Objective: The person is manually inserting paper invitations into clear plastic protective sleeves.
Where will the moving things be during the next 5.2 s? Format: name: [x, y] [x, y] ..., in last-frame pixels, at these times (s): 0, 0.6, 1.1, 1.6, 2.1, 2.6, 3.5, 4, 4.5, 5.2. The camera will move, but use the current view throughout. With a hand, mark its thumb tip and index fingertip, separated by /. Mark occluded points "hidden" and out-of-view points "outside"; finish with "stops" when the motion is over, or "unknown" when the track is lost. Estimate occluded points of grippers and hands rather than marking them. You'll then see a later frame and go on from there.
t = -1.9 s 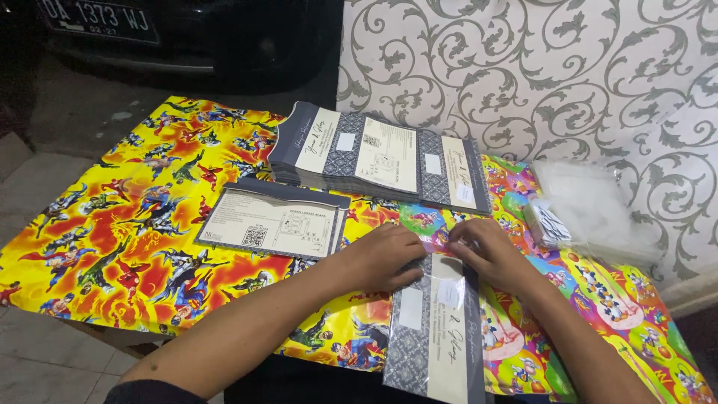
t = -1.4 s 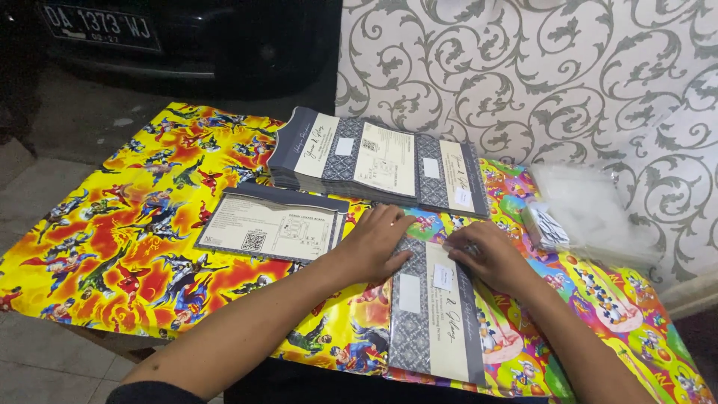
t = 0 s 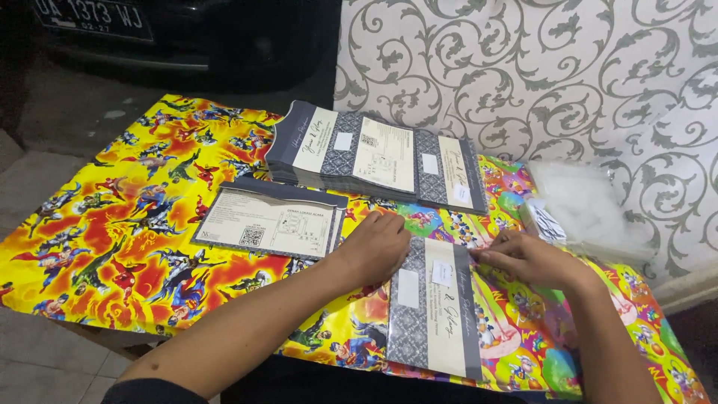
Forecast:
sleeved navy and cream invitation with name label: [434, 305] [444, 294] [438, 226] [476, 176] [451, 176] [447, 169] stops
navy and cream invitation with QR code: [268, 219] [268, 219] [268, 219] [268, 219] [271, 221] [269, 221] [297, 231] [296, 229] [294, 230] [281, 229]
left hand: [402, 249]/[402, 239] [405, 248]/[408, 226] [391, 206]/[392, 187] [315, 171]/[293, 146] [275, 188]/[237, 164] [267, 190]/[231, 168] [286, 207]/[254, 181] [282, 208]/[260, 170] [279, 206]/[264, 178] [265, 208]/[249, 187]
right hand: [483, 255]/[478, 258] [467, 253]/[465, 258] [470, 252]/[471, 240] [488, 206]/[514, 191] [469, 211]/[477, 189] [464, 211]/[470, 201] [466, 212]/[481, 194] [557, 193]/[559, 189] [487, 217]/[488, 210] [540, 214]/[562, 207]

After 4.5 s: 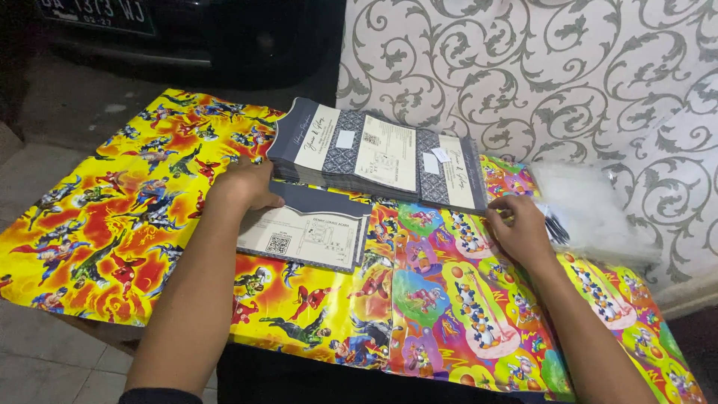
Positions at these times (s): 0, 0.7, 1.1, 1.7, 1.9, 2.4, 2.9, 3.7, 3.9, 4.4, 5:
navy and cream invitation with QR code: [295, 226] [283, 224] [255, 215] [243, 211] [242, 213] stops
clear plastic sleeve: hidden hidden hidden [578, 205] [575, 201] [459, 208] [420, 277] stops
small packet of white labels: [552, 223] [544, 224] [537, 217] [528, 216] stops
left hand: [281, 201]/[266, 172] [266, 203]/[251, 182] [237, 195]/[219, 169] [245, 186]/[231, 172] [250, 181]/[232, 173] [289, 146]/[266, 117] [408, 269]/[400, 256] [398, 255]/[402, 253] [394, 253]/[400, 251] [391, 242]/[392, 239] [411, 256]/[390, 251]
right hand: [490, 216]/[491, 209] [544, 214]/[567, 207] [516, 221]/[546, 205] [586, 227]/[600, 228] [594, 227]/[603, 227] [493, 267]/[475, 250] [454, 278]/[452, 260] [439, 269]/[427, 248] [421, 273]/[408, 249] [433, 270]/[422, 239] [425, 272]/[419, 241]

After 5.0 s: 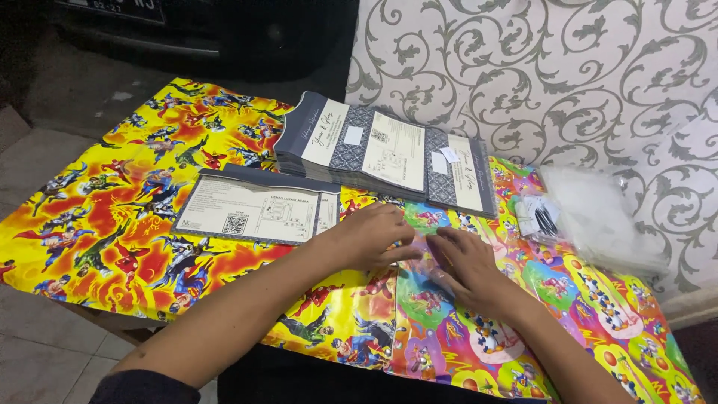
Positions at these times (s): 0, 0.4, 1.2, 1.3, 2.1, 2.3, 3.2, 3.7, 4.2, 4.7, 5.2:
navy and cream invitation with QR code: [249, 208] [249, 208] [249, 208] [249, 208] [249, 208] [249, 208] [252, 212] [290, 168] [430, 175] [456, 198] [494, 197]
clear plastic sleeve: [426, 272] [424, 275] [418, 317] [412, 318] [405, 322] [409, 321] [411, 322] [413, 317] stops
left hand: [421, 253]/[400, 248] [414, 256]/[385, 249] [388, 240]/[401, 235] [390, 240]/[399, 240] [395, 239]/[402, 247] [320, 188]/[319, 178] [274, 194]/[274, 173] [282, 140]/[283, 130] [401, 200]/[399, 211] [436, 224]/[429, 261] [432, 247]/[426, 246]
right hand: [433, 270]/[428, 239] [413, 292]/[427, 239] [442, 270]/[435, 260] [442, 270]/[438, 267] [442, 269]/[434, 258] [447, 270]/[436, 254] [451, 269]/[438, 258] [452, 266]/[437, 252] [450, 273]/[444, 257] [489, 250]/[473, 254] [504, 236]/[501, 245]

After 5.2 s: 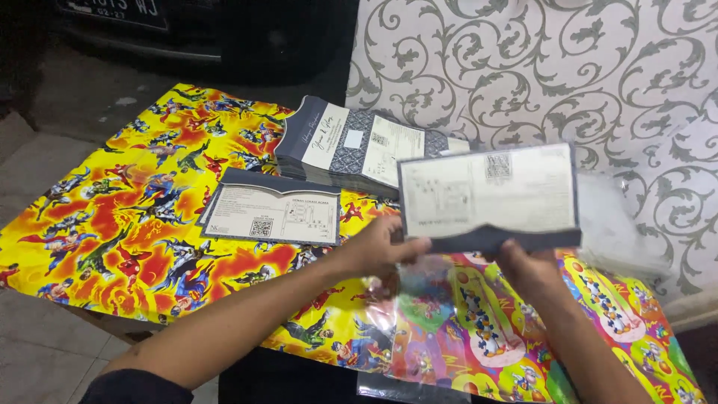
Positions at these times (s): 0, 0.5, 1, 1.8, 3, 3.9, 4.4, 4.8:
navy and cream invitation with QR code: [489, 199] [535, 210] [449, 259] [450, 290] [442, 282] [504, 209] [501, 197] [497, 198]
clear plastic sleeve: [413, 320] [404, 304] [403, 308] [405, 328] [416, 325] [423, 334] [427, 332] [408, 317]
left hand: [430, 249]/[424, 248] [405, 258]/[407, 243] [400, 248]/[407, 239] [405, 238]/[406, 236] [401, 236]/[402, 230] [416, 252]/[421, 254] [419, 247]/[423, 238] [412, 226]/[410, 222]
right hand: [501, 238]/[499, 247] [500, 237]/[489, 239] [443, 299]/[447, 294] [481, 334]/[457, 301] [458, 315]/[450, 288] [485, 240]/[471, 242] [485, 237]/[475, 251] [478, 235]/[470, 232]

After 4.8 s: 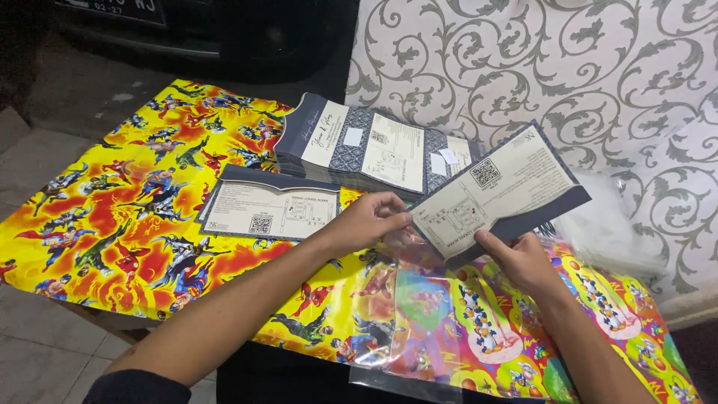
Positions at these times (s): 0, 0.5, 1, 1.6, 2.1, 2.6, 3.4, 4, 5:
navy and cream invitation with QR code: [499, 194] [496, 196] [464, 210] [438, 234] [433, 252] [433, 279] [446, 319] [450, 323] [450, 325]
clear plastic sleeve: [408, 312] [406, 313] [402, 315] [416, 314] [420, 317] [429, 313] [446, 319] [450, 323] [450, 325]
left hand: [413, 222]/[411, 218] [406, 221]/[411, 216] [408, 228]/[413, 214] [414, 227]/[408, 206] [409, 221]/[403, 178] [407, 233]/[405, 201] [403, 248]/[406, 237] [397, 251]/[405, 245] [399, 252]/[405, 246]
right hand: [479, 231]/[471, 228] [478, 236]/[476, 240] [473, 244]/[473, 231] [472, 232]/[464, 214] [465, 263]/[471, 201] [472, 243]/[473, 206] [472, 251]/[466, 237] [475, 256]/[466, 245] [475, 257]/[465, 244]

